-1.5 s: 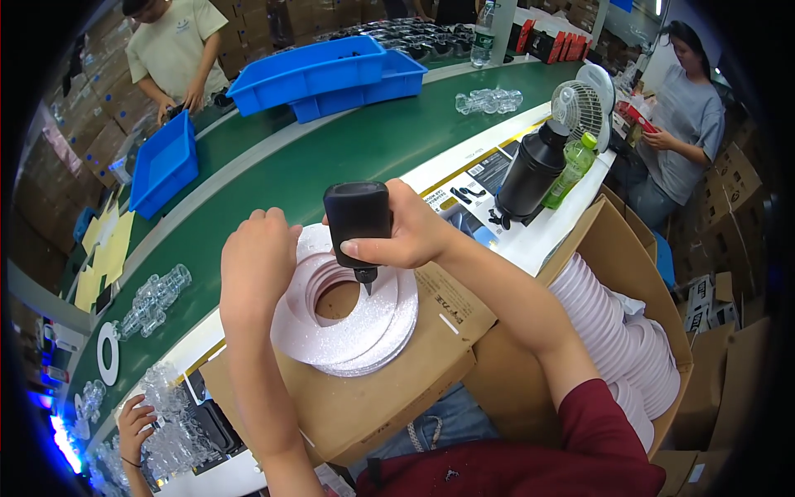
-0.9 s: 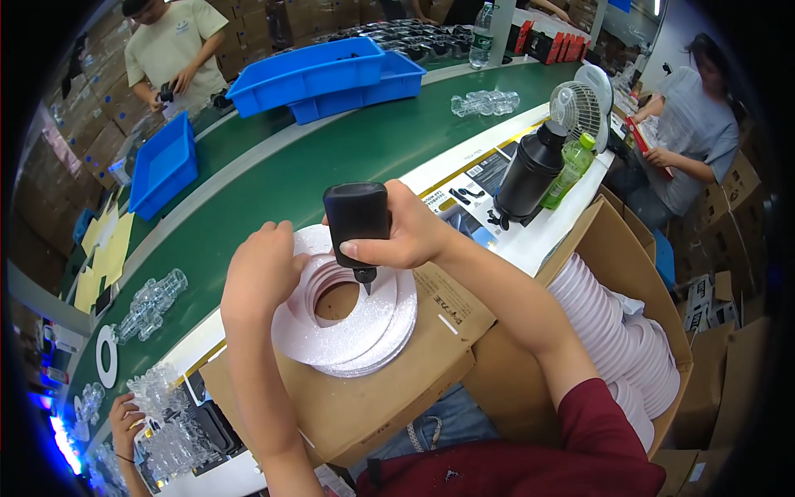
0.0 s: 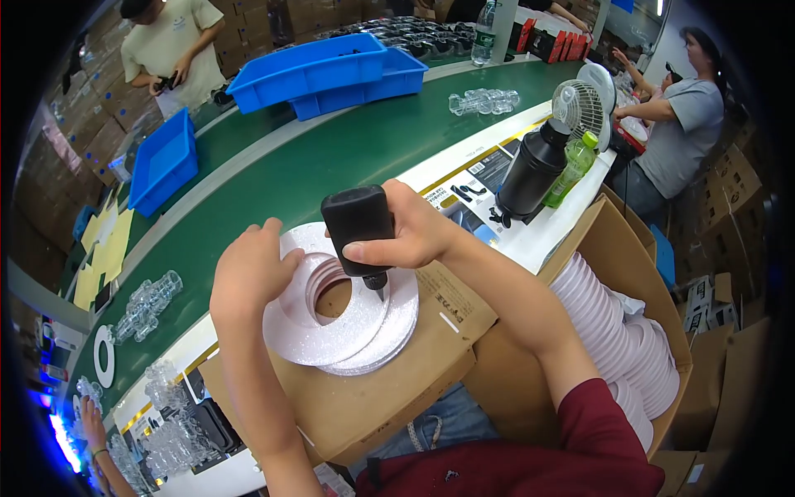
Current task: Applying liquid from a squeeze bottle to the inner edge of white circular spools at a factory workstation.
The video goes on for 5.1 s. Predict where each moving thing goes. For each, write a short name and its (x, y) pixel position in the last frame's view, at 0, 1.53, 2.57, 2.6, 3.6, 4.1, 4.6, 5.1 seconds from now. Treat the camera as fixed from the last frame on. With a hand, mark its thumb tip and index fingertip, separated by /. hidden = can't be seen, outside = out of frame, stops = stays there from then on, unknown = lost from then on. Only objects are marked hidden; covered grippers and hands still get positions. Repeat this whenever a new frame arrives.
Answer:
left hand: (295, 255)/(273, 231) (302, 255)/(287, 231) (300, 255)/(278, 242) (301, 254)/(278, 241) (290, 233)/(277, 239) (306, 258)/(286, 231) (299, 260)/(281, 228) unknown
right hand: (355, 258)/(335, 222) (359, 252)/(339, 218) (349, 262)/(332, 233) (349, 263)/(332, 234) (348, 263)/(334, 235) (359, 258)/(337, 227) (367, 271)/(342, 247) (365, 273)/(340, 250)

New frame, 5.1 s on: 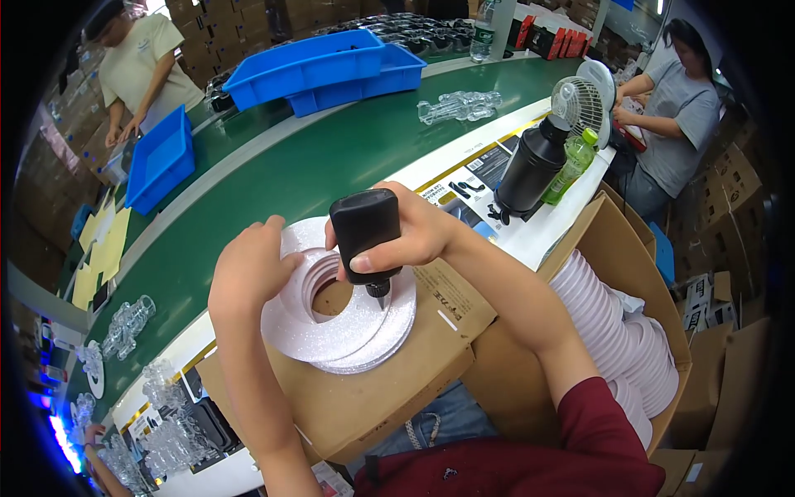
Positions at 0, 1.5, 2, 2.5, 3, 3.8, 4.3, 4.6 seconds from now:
black squeeze bottle: (368, 237) (385, 190) (385, 188) (385, 183) (380, 191) (345, 250) (342, 258) (342, 258)
flat white ring spool: hidden (234, 226) (223, 238) stops
right hand: (362, 271)/(337, 247) (373, 188)/(357, 164) (372, 190)/(355, 166) (374, 184)/(357, 163) (365, 200)/(350, 174) (331, 280)/(313, 251) (330, 288)/(312, 260) (329, 286)/(312, 260)

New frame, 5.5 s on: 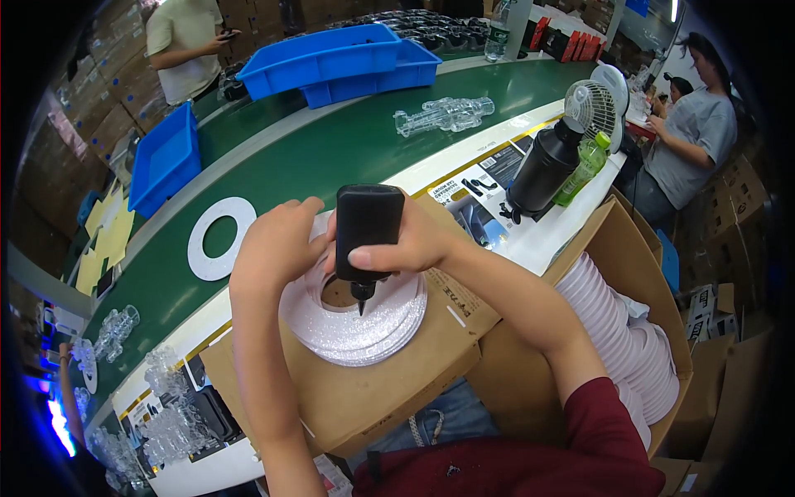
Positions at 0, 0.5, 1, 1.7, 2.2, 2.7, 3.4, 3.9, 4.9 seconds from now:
black squeeze bottle: (368, 235) (371, 233) (366, 238) (365, 240) (362, 253) (355, 266) (356, 267) (367, 252) (366, 257)
left hand: (329, 230)/(314, 217) (331, 235)/(317, 217) (331, 236)/(319, 220) (332, 238)/(320, 223) (314, 234)/(313, 213) (312, 239)/(311, 208) (312, 240)/(311, 208) (312, 236)/(312, 211) (319, 237)/(309, 210)
right hand: (354, 263)/(333, 235) (363, 248)/(345, 233) (360, 256)/(346, 241) (360, 259)/(349, 242) (359, 273)/(338, 258) (355, 287)/(337, 278) (357, 288)/(340, 278) (367, 273)/(347, 259) (367, 283)/(357, 266)

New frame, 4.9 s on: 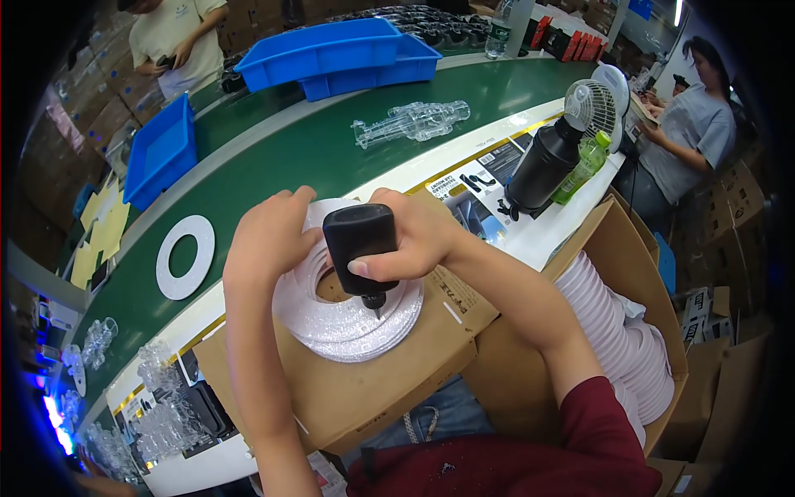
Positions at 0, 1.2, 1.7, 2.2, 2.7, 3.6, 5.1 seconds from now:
black squeeze bottle: (363, 251) (385, 196) (389, 227) (400, 231) (404, 236) (404, 238) (399, 249)
left hand: (315, 231)/(306, 203) (314, 241)/(293, 218) (317, 237)/(295, 217) (316, 236)/(316, 205) (324, 233)/(316, 204) (329, 233)/(322, 210) (328, 232)/(318, 211)
right hand: (363, 277)/(353, 260) (403, 183)/(336, 179) (432, 163)/(363, 190) (416, 141)/(399, 205) (409, 145)/(398, 215) (406, 148)/(396, 220) (413, 162)/(395, 230)

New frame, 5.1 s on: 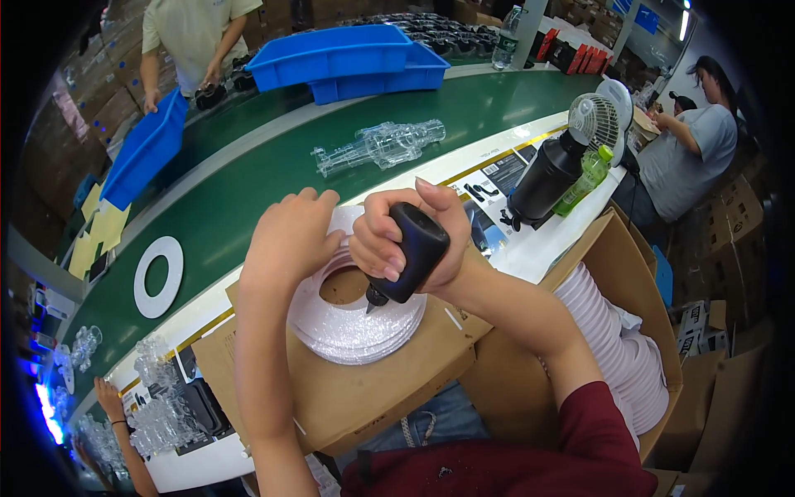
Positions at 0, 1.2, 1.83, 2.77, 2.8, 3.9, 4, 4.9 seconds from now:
left hand: (335, 234)/(325, 213) (326, 233)/(313, 208) (330, 232)/(321, 206) (337, 234)/(332, 201) (338, 234)/(334, 201) (326, 241)/(306, 229) (328, 241)/(306, 229) (337, 226)/(326, 214)
right hand: (426, 169)/(405, 235) (415, 170)/(407, 252) (413, 191)/(402, 258) (404, 164)/(401, 239) (404, 165)/(401, 240) (428, 181)/(407, 248) (426, 183)/(407, 249) (415, 194)/(397, 253)

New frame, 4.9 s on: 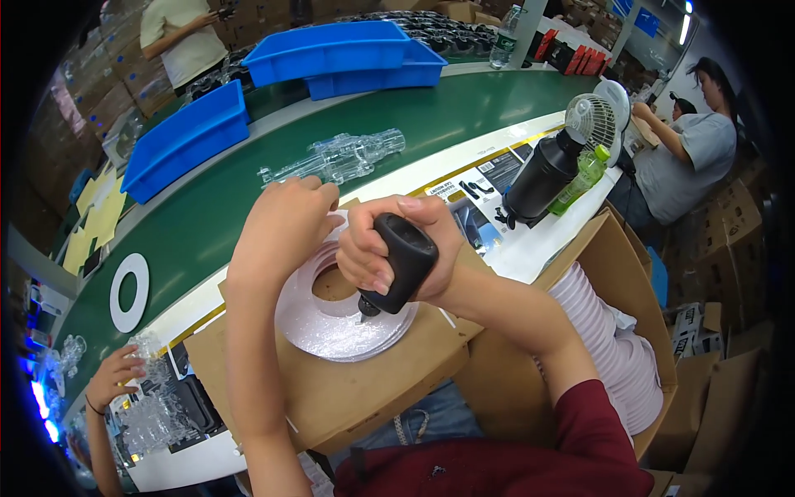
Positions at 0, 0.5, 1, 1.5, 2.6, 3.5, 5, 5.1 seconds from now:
black squeeze bottle: (399, 262) (410, 261) (398, 287) (395, 292) (405, 279) (400, 285) (413, 236) (418, 227)
left hand: (330, 222)/(320, 210) (324, 236)/(326, 207) (323, 235)/(328, 209) (332, 238)/(339, 201) (322, 231)/(325, 202) (319, 212)/(315, 210) (333, 238)/(326, 214) (330, 235)/(319, 217)
right hand: (409, 189)/(390, 250) (417, 177)/(403, 249) (403, 212)/(390, 282) (396, 220)/(386, 288) (414, 192)/(400, 273) (400, 209)/(390, 282) (434, 154)/(419, 202) (445, 145)/(432, 188)

